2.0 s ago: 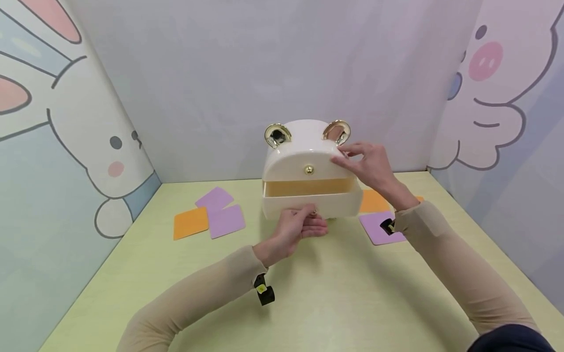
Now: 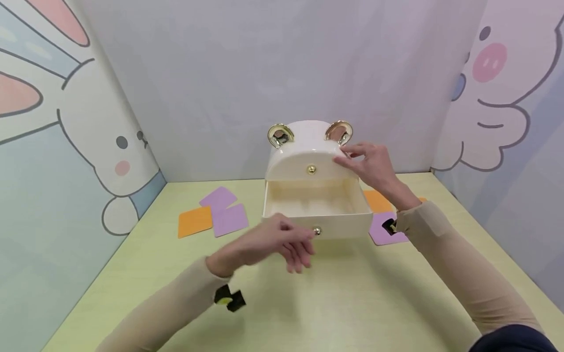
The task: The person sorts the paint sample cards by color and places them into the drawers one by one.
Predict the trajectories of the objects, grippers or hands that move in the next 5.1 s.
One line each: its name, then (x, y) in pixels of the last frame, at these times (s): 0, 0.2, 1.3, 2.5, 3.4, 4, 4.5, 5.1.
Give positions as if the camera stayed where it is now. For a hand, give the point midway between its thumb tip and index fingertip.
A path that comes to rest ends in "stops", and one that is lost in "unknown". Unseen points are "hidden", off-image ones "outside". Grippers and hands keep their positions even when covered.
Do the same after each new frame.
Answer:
purple paint sample card: (230, 220) (230, 220) (234, 219) (235, 199) (273, 193) (292, 196) (297, 197) (297, 206)
left hand: (310, 246) (252, 199) (229, 221) (234, 204) (269, 202) (289, 203) (293, 205) (242, 180)

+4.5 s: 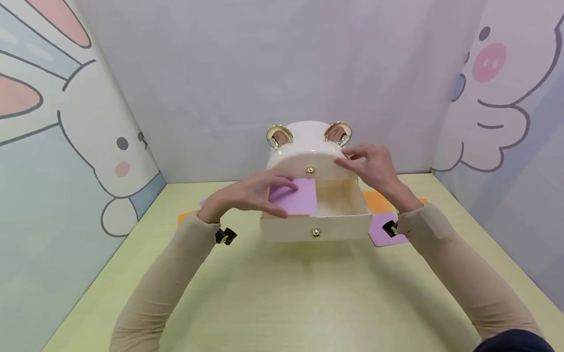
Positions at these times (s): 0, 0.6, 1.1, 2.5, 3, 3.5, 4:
purple paint sample card: (204, 201) (204, 201) (221, 198) (223, 201) (225, 201) (228, 198) (230, 184)
left hand: (291, 205) (241, 181) (220, 199) (222, 202) (225, 202) (228, 196) (231, 183)

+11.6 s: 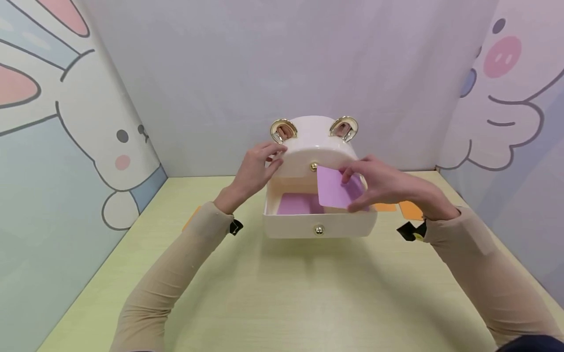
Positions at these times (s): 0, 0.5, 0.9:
purple paint sample card: (338, 189) (337, 192) (332, 204)

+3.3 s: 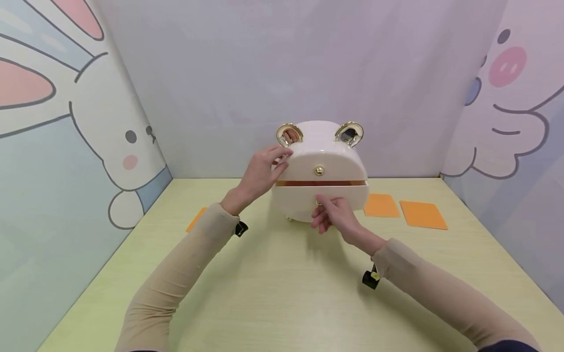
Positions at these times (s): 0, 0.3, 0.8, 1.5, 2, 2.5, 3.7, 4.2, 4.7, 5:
white curved drawer with gold knob: (307, 216) (307, 216) (307, 216) (317, 213) (318, 216) (318, 223) (322, 238) stops
right hand: (316, 208) (316, 204) (313, 211) (313, 221) (313, 227) (315, 240) (339, 245) (383, 190) (376, 206) (377, 206)

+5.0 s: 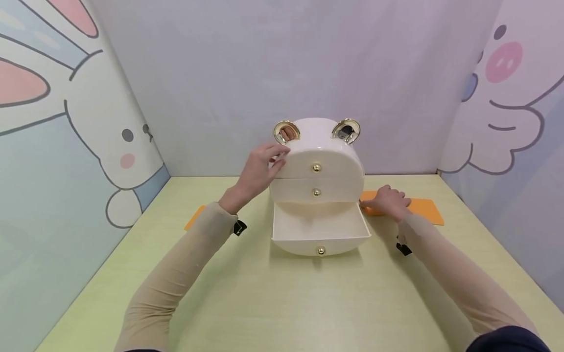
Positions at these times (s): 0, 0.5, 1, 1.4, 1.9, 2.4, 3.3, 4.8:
orange paint sample card: (373, 199) (382, 196) (385, 206) (366, 214) (340, 216) (313, 225) stops
orange paint sample card: (426, 211) (426, 211) (426, 211) (426, 211) (426, 211) (426, 211) (412, 207) (365, 210)
right hand: (374, 203) (387, 199) (389, 209) (372, 222) (347, 225) (351, 211) (414, 211) (371, 215)

